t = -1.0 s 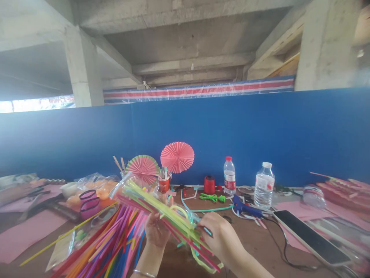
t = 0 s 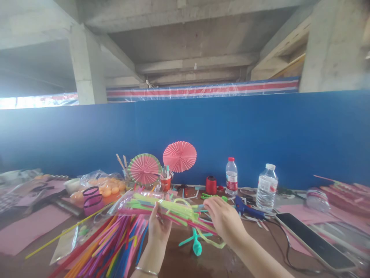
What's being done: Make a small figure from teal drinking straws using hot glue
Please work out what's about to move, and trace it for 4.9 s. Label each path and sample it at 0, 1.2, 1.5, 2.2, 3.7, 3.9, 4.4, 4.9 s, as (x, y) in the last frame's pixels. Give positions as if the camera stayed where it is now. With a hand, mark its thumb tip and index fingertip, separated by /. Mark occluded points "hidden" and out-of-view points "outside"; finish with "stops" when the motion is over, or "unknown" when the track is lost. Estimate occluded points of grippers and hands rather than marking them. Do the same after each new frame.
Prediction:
clear bag of colorful pipe cleaners: (165, 211) (163, 210) (115, 214) hidden (119, 213) stops
pair of light blue pipe cleaners: (198, 208) (245, 166) (219, 176) (198, 212) (196, 205) stops
teal pipe cleaner figure: (195, 238) (195, 238) (195, 238) (195, 238) (195, 220) (189, 204) (197, 212) (213, 212)
left hand: (159, 205)/(160, 202) (156, 205)/(156, 199) (118, 202)/(119, 194) unknown
right hand: (209, 206)/(206, 210) (292, 162)/(288, 160) (249, 187)/(247, 186) (219, 223)/(213, 221) (210, 228)/(206, 229) (212, 228)/(207, 226) (210, 223)/(205, 226) (208, 222)/(208, 230)

